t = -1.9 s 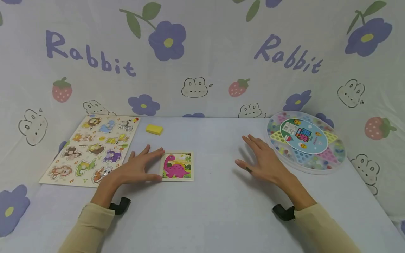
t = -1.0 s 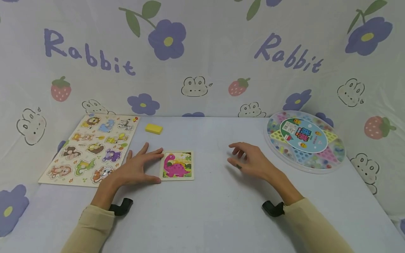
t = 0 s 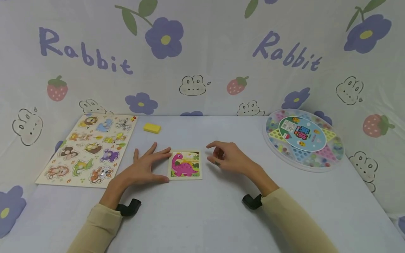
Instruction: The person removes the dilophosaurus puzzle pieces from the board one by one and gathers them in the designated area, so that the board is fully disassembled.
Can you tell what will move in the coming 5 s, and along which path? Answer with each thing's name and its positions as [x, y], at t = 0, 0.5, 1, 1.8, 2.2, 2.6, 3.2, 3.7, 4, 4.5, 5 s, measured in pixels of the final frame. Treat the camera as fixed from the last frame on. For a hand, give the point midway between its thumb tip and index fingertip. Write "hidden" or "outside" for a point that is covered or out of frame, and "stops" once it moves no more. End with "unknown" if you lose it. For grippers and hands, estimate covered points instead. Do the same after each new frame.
right hand: [210, 151] [198, 152] [186, 152] [182, 153] [182, 154] [182, 154] [183, 153] [184, 153] [183, 152] [181, 155] [182, 155]

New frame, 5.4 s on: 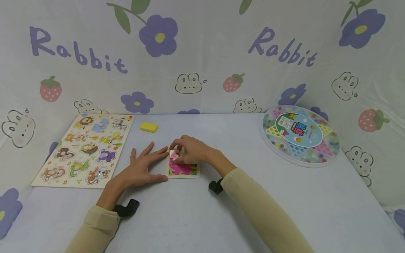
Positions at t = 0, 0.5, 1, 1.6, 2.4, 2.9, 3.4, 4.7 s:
puzzle piece with pink dinosaur head: [174, 155] [174, 155] [175, 154] [175, 154] [191, 150] [206, 153] [210, 154] [210, 154]
right hand: [179, 153] [179, 153] [180, 152] [181, 152] [196, 148] [208, 151] [213, 153] [212, 150]

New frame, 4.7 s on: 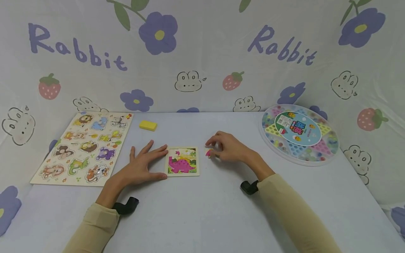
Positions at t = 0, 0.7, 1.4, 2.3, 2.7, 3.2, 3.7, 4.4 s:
right hand: [211, 148] [191, 149] [185, 152] [185, 153] [185, 153] [185, 152] [186, 150] [188, 147]

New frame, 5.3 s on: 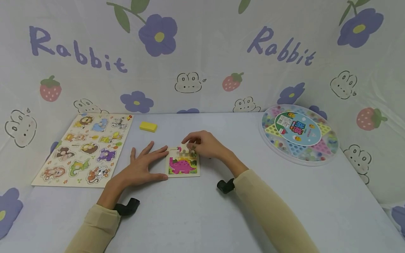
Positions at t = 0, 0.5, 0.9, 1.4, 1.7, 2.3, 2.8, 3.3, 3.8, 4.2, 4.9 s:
cream puzzle piece with pink tab: [184, 148] [197, 147] [208, 148] [220, 151] [222, 151] [222, 152] [222, 152] [222, 153] hidden hidden hidden
right hand: [191, 143] [203, 143] [214, 143] [223, 145] [225, 146] [225, 147] [226, 148] [226, 147] [212, 146] [199, 150] [195, 154]

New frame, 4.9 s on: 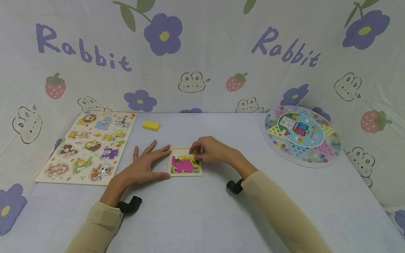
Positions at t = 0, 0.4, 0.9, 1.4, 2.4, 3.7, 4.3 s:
puzzle piece with green leaves: [195, 153] [195, 153] [195, 152] [194, 152] [195, 152] [225, 150] [237, 153]
right hand: [197, 154] [197, 154] [197, 154] [198, 149] [200, 146] [228, 144] [239, 147]

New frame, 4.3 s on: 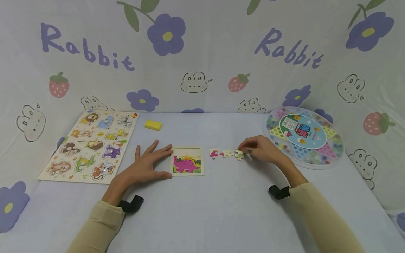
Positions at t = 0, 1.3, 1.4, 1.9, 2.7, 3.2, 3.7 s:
right hand: [240, 148] [241, 148] [241, 148] [241, 148] [233, 145] [216, 149] [197, 151]

